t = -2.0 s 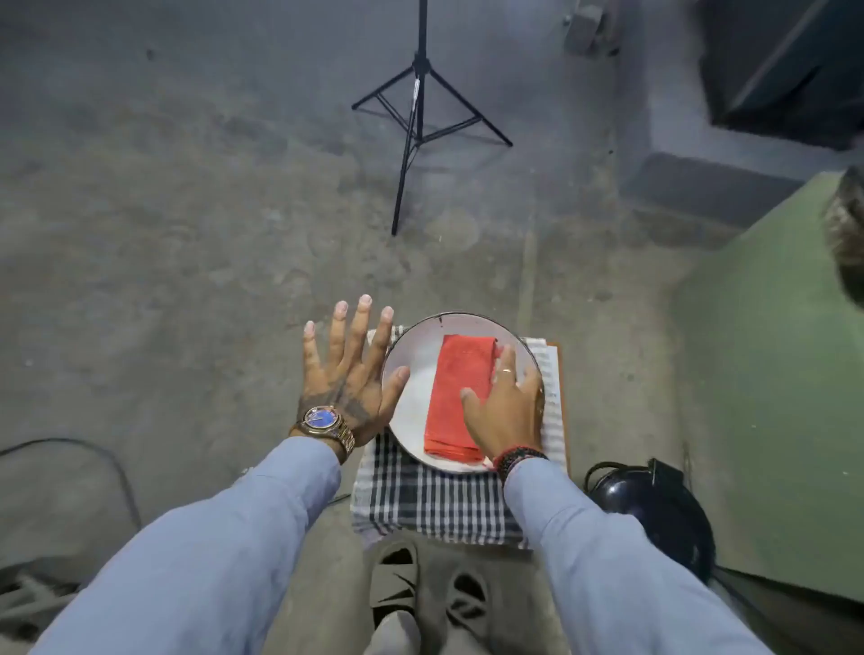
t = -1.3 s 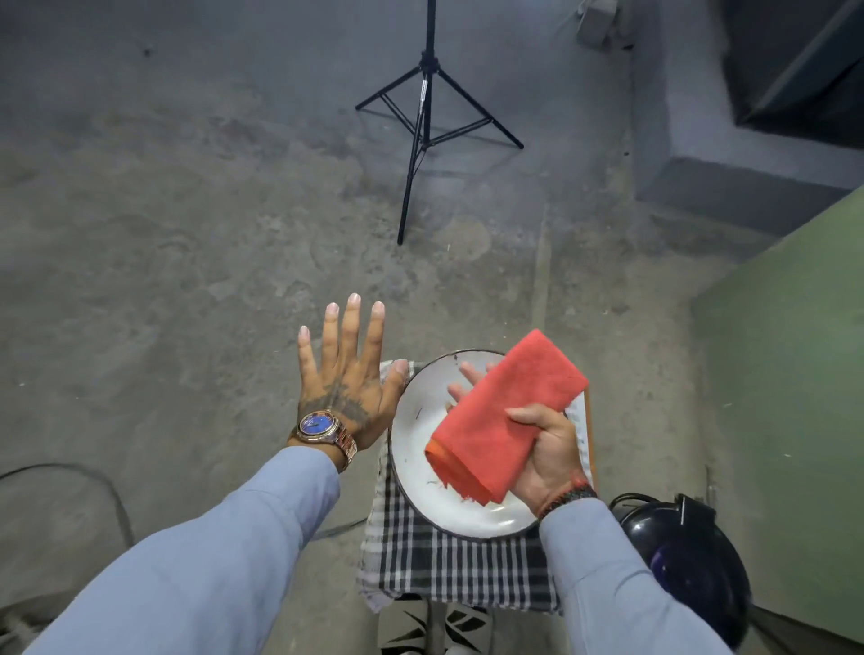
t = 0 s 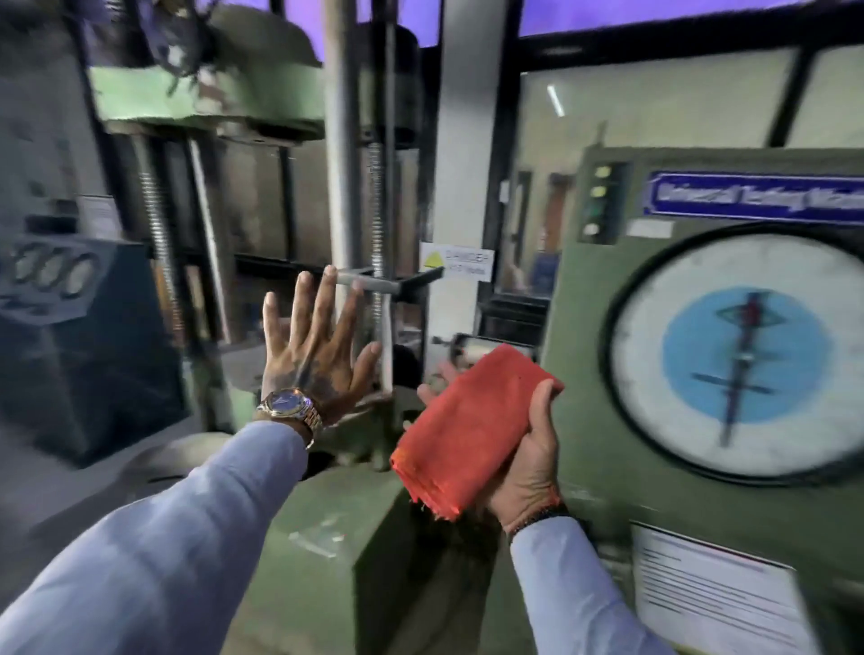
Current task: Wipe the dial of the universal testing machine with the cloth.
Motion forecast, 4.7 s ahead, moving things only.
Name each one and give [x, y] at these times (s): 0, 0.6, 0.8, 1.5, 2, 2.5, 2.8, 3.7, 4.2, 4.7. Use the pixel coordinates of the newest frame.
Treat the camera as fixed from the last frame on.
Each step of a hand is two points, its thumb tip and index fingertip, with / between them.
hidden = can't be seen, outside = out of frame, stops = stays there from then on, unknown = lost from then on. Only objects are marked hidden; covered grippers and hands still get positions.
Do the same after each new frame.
red cloth: [473, 429] [834, 406] [858, 366] [813, 287] [803, 288] [807, 289] outside [854, 314] [789, 290] [779, 288]
left hand: [375, 347]/[352, 288] [746, 329]/[725, 274] [750, 314]/[728, 267] [712, 312]/[682, 264] [712, 314]/[671, 262] [717, 319]/[675, 262] [718, 318]/[676, 264] [721, 322]/[679, 267] [705, 334]/[662, 284] [698, 341]/[659, 289]
right hand: [530, 381]/[446, 369] outside/[822, 343] outside/[838, 331] [754, 265]/[794, 237] [765, 265]/[797, 237] [759, 271]/[791, 238] [843, 295]/outside [805, 286]/[844, 257] [738, 281]/[765, 245] [716, 282]/[752, 246]

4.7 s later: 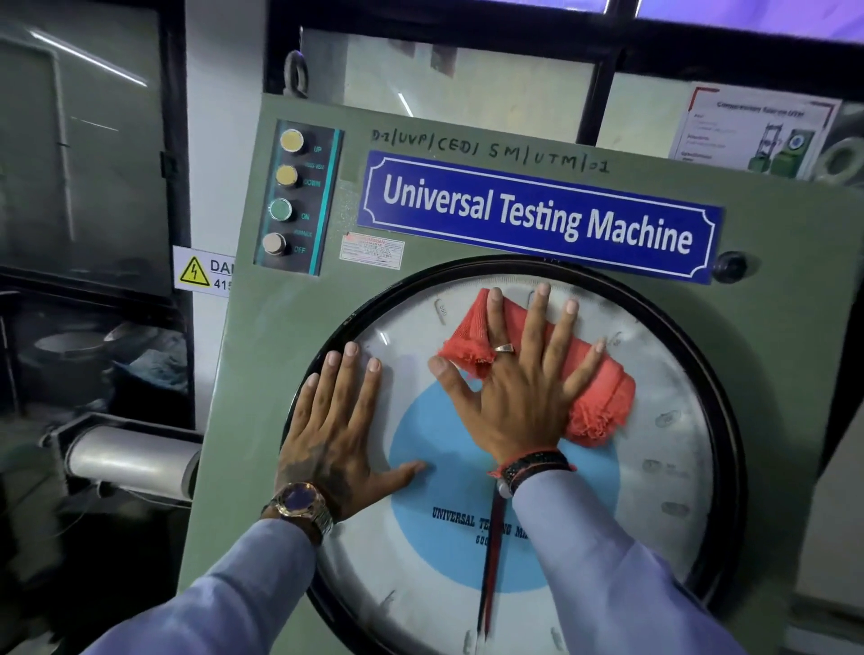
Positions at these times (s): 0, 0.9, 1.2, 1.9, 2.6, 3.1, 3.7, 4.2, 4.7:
red cloth: [537, 367] [548, 371] [531, 367] [692, 422] [565, 304] [526, 292] [577, 301] [633, 330] [648, 340]
left hand: [423, 457]/[366, 359] [422, 460]/[367, 361] [422, 460]/[367, 362] [483, 429]/[438, 333] [429, 439]/[377, 345] [420, 448]/[366, 368] [455, 428]/[411, 342] [514, 399]/[480, 304] [533, 386]/[496, 293]
right hand: [441, 357]/[497, 293] [465, 357]/[509, 303] [462, 353]/[505, 300] [631, 365]/[692, 343] [483, 263]/[497, 224] [477, 257]/[489, 221] [518, 250]/[532, 245] [573, 286]/[594, 256] [596, 298]/[621, 265]

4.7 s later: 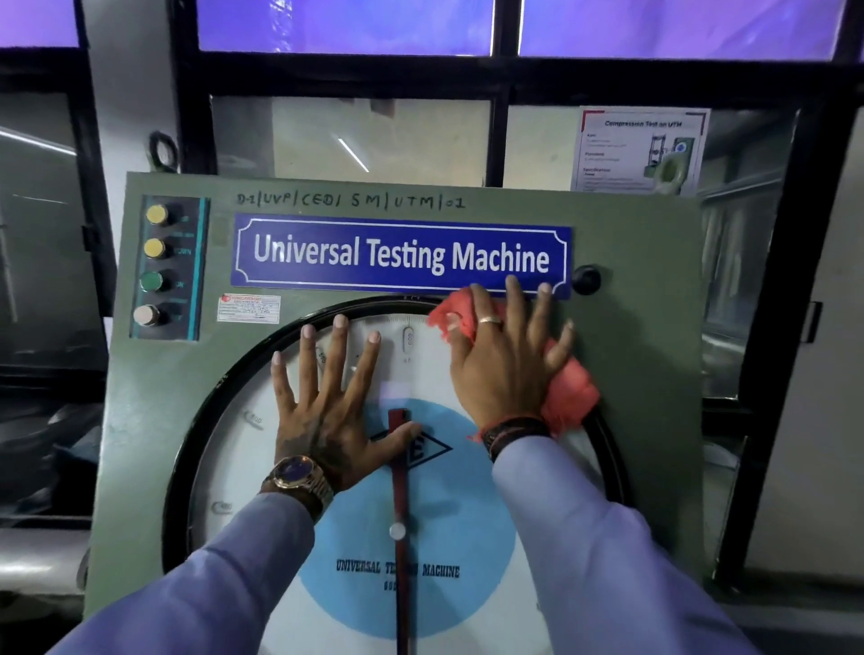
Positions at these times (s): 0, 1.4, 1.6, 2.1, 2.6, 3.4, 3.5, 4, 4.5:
red cloth: [516, 359] [520, 435] [527, 416] [476, 404] [418, 401] [341, 423] [381, 412] [331, 424] [270, 472]
left hand: [413, 420]/[367, 335] [345, 387]/[326, 341] [312, 384]/[302, 345] [277, 391]/[255, 352] [280, 435]/[233, 375] [213, 389]/[234, 342] [218, 384]/[238, 339] [204, 399]/[223, 354] [176, 419]/[197, 368]
right hand: [460, 326]/[482, 291] [526, 299]/[518, 335] [553, 294]/[547, 311] [456, 373]/[457, 332] [388, 359]/[383, 319] [340, 372]/[332, 330] [386, 360]/[385, 318] [320, 370]/[319, 328] [275, 403]/[273, 362]

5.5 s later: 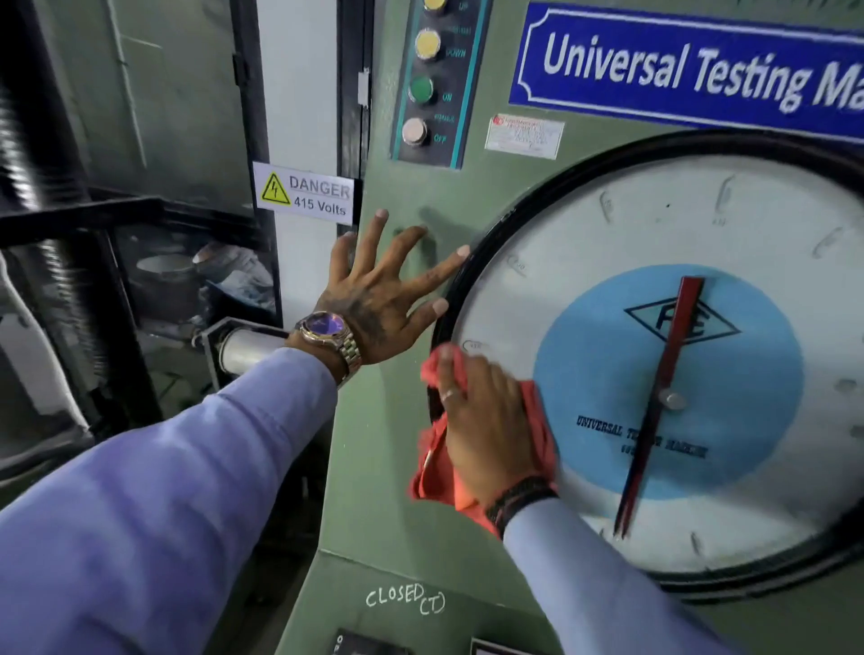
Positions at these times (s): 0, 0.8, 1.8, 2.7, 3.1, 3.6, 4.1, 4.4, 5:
red cloth: [477, 439] [517, 571] [597, 653] outside outside [766, 637] [829, 608] outside outside
left hand: [443, 300]/[458, 244] [459, 400]/[435, 307] [635, 514]/[633, 396] [652, 504]/[639, 391] [704, 494]/[728, 379] [709, 504]/[786, 369] [763, 461]/[822, 324] [764, 462]/[816, 318] [773, 455]/[805, 319]
right hand: [454, 410]/[456, 356] [498, 546]/[486, 484] [583, 609]/[565, 551] [647, 632]/[643, 606] [740, 598]/[717, 601] [837, 569]/[802, 583] outside outside outside

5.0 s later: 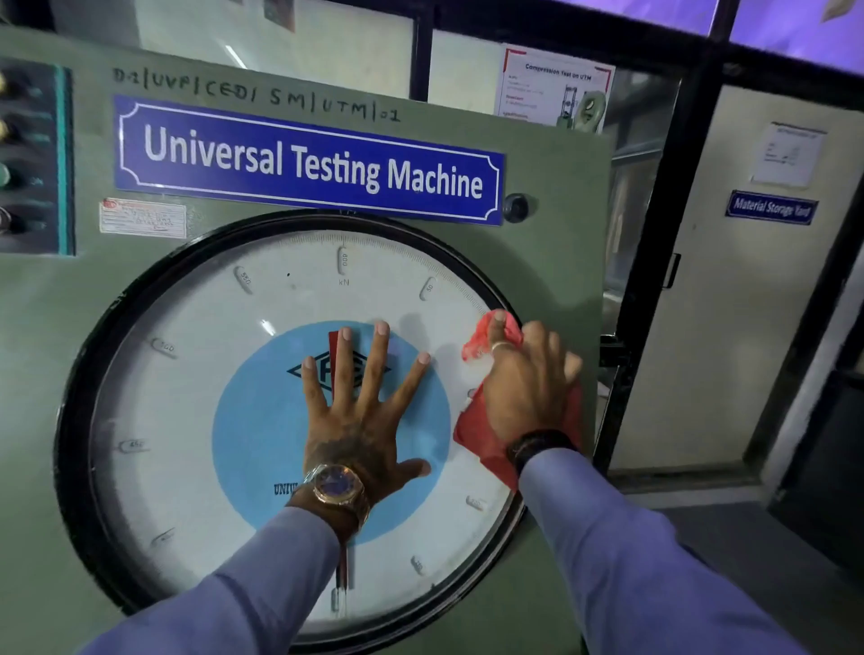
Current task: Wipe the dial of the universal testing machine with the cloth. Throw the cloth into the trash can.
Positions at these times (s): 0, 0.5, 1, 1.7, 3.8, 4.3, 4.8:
red cloth: [510, 404] [493, 382] [460, 339] [396, 324] hidden hidden hidden
left hand: [430, 468]/[417, 352] [411, 393]/[366, 291] [324, 373]/[284, 286] [278, 392]/[245, 296] unknown
right hand: [510, 362]/[508, 321] [487, 345]/[489, 293] [426, 293]/[417, 240] [370, 294]/[367, 233] unknown

